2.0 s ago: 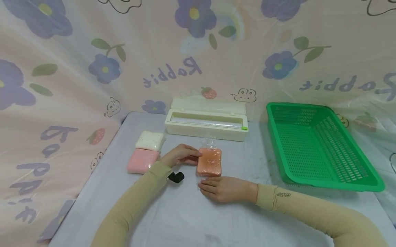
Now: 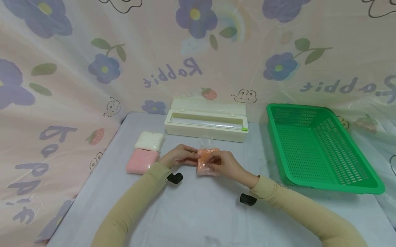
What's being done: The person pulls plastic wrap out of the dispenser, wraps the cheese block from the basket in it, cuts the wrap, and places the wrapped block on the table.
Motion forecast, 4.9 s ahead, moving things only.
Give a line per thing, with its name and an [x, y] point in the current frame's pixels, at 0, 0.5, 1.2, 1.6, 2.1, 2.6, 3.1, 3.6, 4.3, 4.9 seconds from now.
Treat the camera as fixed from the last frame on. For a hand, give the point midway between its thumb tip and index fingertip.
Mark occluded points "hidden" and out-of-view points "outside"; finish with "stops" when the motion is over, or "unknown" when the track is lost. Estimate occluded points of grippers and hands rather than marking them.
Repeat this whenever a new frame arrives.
left hand: [201, 156] [201, 156] [201, 155] [201, 155] [201, 155] [201, 156] [199, 148] [197, 146] [204, 169] [201, 145]
right hand: [208, 166] [209, 165] [213, 186] [208, 185] [206, 184] [205, 182] [227, 166] [223, 175] [235, 152] [234, 163]

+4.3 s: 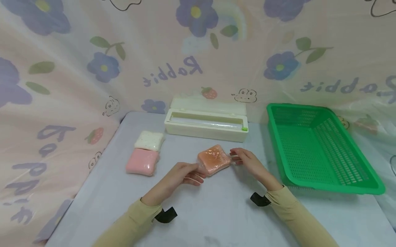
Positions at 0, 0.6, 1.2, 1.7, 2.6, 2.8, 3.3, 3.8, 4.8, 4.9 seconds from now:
left hand: [204, 168] [201, 144] [201, 158] [198, 153] [204, 153] stops
right hand: [235, 152] [234, 163] [228, 149] [228, 164] [210, 191] [209, 190] [212, 186] [211, 173] [212, 159] [213, 159]

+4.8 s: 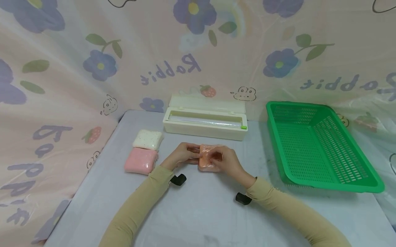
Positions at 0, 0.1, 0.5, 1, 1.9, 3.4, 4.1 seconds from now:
pink and orange block in plastic wrap: [210, 158] [210, 158] [211, 158] [211, 158] [211, 158] [196, 154] hidden
left hand: [203, 153] [203, 153] [203, 152] [203, 151] [203, 151] [186, 145] unknown
right hand: [211, 158] [212, 158] [219, 153] [208, 175] [206, 170] [210, 154] unknown

